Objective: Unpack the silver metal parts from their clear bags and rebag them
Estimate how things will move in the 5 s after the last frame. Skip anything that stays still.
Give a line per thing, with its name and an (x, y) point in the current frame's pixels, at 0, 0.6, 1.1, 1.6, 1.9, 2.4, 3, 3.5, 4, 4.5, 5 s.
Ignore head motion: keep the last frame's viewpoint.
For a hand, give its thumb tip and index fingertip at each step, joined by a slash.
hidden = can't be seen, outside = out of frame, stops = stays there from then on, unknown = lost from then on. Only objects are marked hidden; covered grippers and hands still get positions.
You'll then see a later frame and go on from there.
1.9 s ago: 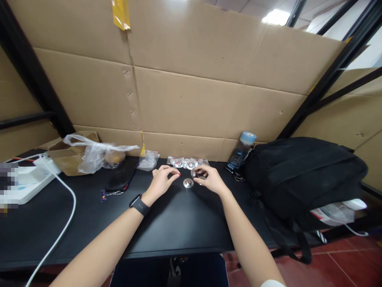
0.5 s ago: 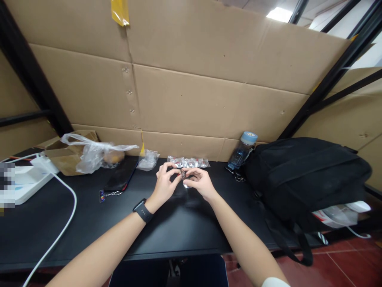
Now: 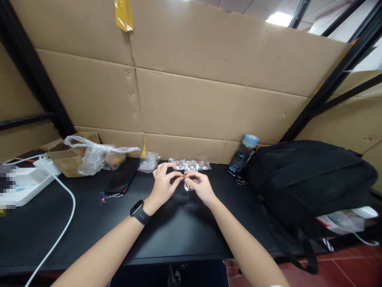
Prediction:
silver metal disc: (189, 187) (189, 187) (189, 187) (189, 187) (189, 187) (189, 187) (189, 187) (182, 200) (183, 183) (186, 180) (188, 181)
silver metal disc: (185, 178) (182, 183) (189, 188) (188, 186) (188, 185) (189, 187) (189, 187) (189, 190) (188, 183) stops
small clear plastic bag: hidden hidden hidden hidden hidden (150, 159) (153, 158) (183, 176) (183, 176) hidden hidden
small red pin: (184, 177) (185, 184) (187, 189) (188, 188) (188, 187) (189, 186) (189, 186) hidden hidden hidden (191, 179)
left hand: (181, 177)/(182, 177) (176, 177)/(185, 172) (168, 176)/(174, 176) (168, 189)/(167, 190) (170, 189)/(172, 191) (154, 173)/(163, 168) (156, 165)/(157, 163) (184, 198)/(187, 194) (180, 182)/(180, 184) (183, 179)/(184, 179) (183, 180)/(184, 181)
right hand: (186, 179)/(186, 179) (186, 184)/(186, 184) (184, 194)/(185, 195) (191, 187)/(189, 185) (190, 188)/(187, 184) (208, 173)/(202, 170) (197, 182)/(194, 178) (189, 189)/(185, 188) (190, 182)/(190, 182) (188, 177)/(187, 176) (187, 183)/(185, 173)

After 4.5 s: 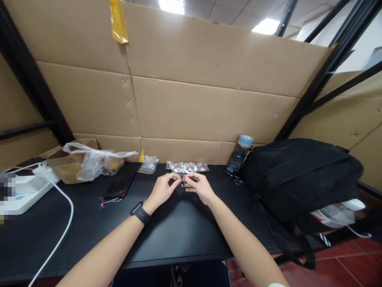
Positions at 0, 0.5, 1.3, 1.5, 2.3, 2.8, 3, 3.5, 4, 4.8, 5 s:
silver metal disc: (183, 181) (184, 182) (197, 182) (196, 187) (193, 192) (185, 187) (185, 182) stops
silver metal disc: (184, 181) (185, 182) (198, 182) (197, 187) (194, 191) (185, 187) (185, 182) stops
left hand: (180, 180)/(182, 181) (181, 181)/(182, 183) (179, 192)/(186, 191) (177, 194)/(187, 193) (173, 197)/(189, 200) (175, 198)/(189, 200) (173, 199)/(188, 201) (178, 189)/(180, 185) (176, 184)/(177, 175) (176, 182)/(179, 184) (177, 183)/(179, 183)
right hand: (186, 178)/(185, 178) (184, 184)/(183, 174) (192, 192)/(193, 183) (192, 197)/(192, 187) (191, 198)/(190, 194) (189, 189)/(188, 183) (187, 184)/(185, 178) (190, 186)/(187, 182) (190, 184)/(189, 175) (188, 184)/(185, 186) (188, 182)/(186, 184)

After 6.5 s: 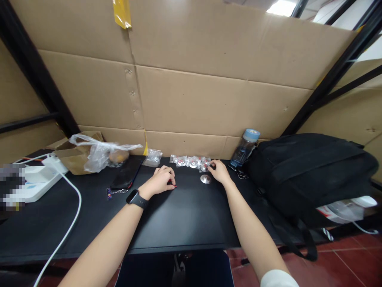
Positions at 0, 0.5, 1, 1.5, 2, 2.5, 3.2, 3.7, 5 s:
silver metal disc: (205, 179) (206, 178) (188, 173) (187, 172) (186, 173) (193, 184) (191, 190) stops
silver metal disc: hidden hidden hidden hidden hidden hidden (208, 180) (200, 173) (186, 173)
small red pin: (174, 187) (180, 178) (184, 173) (185, 172) (185, 173) (188, 179) (191, 188) stops
small red pin: hidden hidden hidden hidden hidden hidden (165, 183) (177, 172) (184, 172)
left hand: (174, 187)/(174, 186) (181, 179)/(181, 177) (184, 175)/(185, 175) (185, 174)/(185, 174) (184, 173)/(185, 174) (168, 167)/(172, 166) (168, 177)/(169, 179) (175, 171)/(176, 172) (183, 173)/(184, 173)
right hand: (209, 168)/(209, 166) (205, 184)/(202, 177) (186, 180)/(189, 169) (186, 181)/(190, 171) (190, 174)/(187, 175) (194, 182)/(195, 184) (208, 187)/(205, 179) (199, 179)/(198, 170) (186, 179)/(190, 174)

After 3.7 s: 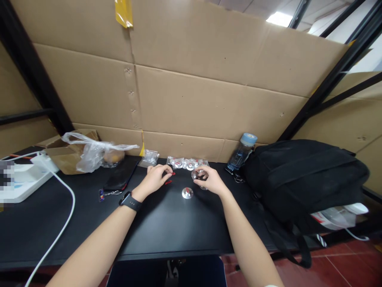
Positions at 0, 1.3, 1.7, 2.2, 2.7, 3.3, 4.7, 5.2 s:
silver metal disc: (187, 193) (187, 193) (187, 193) (187, 193) (187, 193) (186, 187) (184, 180) (187, 176)
silver metal disc: (196, 175) (183, 175) (183, 175) (183, 175) (183, 181) (181, 181) (183, 180) (187, 176)
small red pin: (187, 191) (187, 191) (187, 191) (187, 191) (187, 191) hidden (188, 179) (191, 176)
small red pin: (173, 174) (180, 175) (180, 174) (182, 175) (180, 178) (179, 182) (180, 180) (182, 176)
left hand: (171, 173)/(172, 174) (179, 176)/(181, 175) (179, 175)/(181, 174) (180, 176)/(181, 176) (185, 183)/(185, 180) (180, 178)/(181, 180) (166, 170)/(168, 168) (147, 164)/(147, 165)
right hand: (196, 182)/(195, 172) (182, 182)/(186, 177) (182, 183)/(186, 175) (186, 175)/(185, 178) (186, 178)/(185, 180) (187, 184)/(187, 185) (182, 185)/(183, 174) (186, 182)/(186, 171)

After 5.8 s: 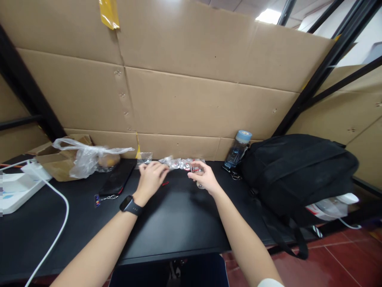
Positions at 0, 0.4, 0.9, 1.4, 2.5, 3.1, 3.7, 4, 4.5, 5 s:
silver metal disc: (195, 169) (196, 172) (193, 187) (185, 189) (183, 181) (183, 181) (183, 185) (183, 181) (184, 184) (181, 170)
silver metal disc: (195, 169) (196, 172) (192, 187) (184, 188) (183, 181) (183, 181) (183, 185) (183, 181) (184, 184) (181, 170)
small clear plastic bag: (167, 163) (181, 181) (180, 181) (179, 182) (183, 186) (183, 180) (183, 185) (183, 181) (184, 184) (181, 170)
left hand: (168, 171)/(168, 172) (184, 194)/(185, 191) (178, 204)/(187, 196) (177, 205)/(187, 197) (172, 189)/(181, 182) (175, 181)/(175, 174) (177, 189)/(181, 186) (176, 182)/(178, 183) (178, 183)/(177, 187) (165, 183)/(164, 181)
right hand: (189, 175)/(191, 166) (191, 180)/(193, 170) (191, 198)/(194, 189) (188, 193)/(186, 189) (191, 180)/(186, 178) (190, 183)/(189, 173) (187, 190)/(184, 184) (188, 181)/(186, 183) (190, 185)/(187, 181) (186, 172)/(184, 164)

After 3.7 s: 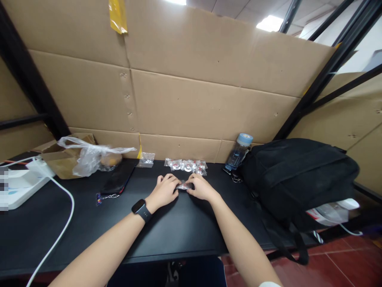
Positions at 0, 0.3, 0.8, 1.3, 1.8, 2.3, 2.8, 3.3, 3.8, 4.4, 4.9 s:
silver metal disc: (184, 187) (184, 182) (185, 185) (182, 171) stops
silver metal disc: (184, 187) (184, 182) (185, 185) (182, 171) stops
silver metal disc: hidden hidden hidden hidden (201, 185) (200, 180) (185, 173) (178, 175) (178, 175) (178, 176) (179, 183)
small clear plastic bag: (184, 187) (184, 182) (185, 185) (182, 171) stops
small red pin: hidden hidden hidden (166, 185) (167, 185) (171, 180) (176, 174) (176, 175) (177, 175) (178, 176) (181, 183)
left hand: (178, 190)/(182, 187) (177, 182)/(179, 184) (178, 184)/(177, 188) (166, 183)/(164, 182) (167, 182)/(166, 187) (169, 183)/(167, 187) (175, 176)/(175, 174) (175, 175)/(176, 175) (175, 175)/(176, 174) (175, 173)/(178, 174) (169, 178)/(175, 176)
right hand: (188, 191)/(184, 185) (189, 182)/(186, 184) (190, 187)/(187, 182) (187, 174)/(185, 165) (202, 192)/(200, 180) (201, 188)/(199, 179) (183, 180)/(185, 167) (178, 183)/(181, 171) (178, 180)/(179, 176) (180, 177)/(180, 181) (183, 181)/(183, 183)

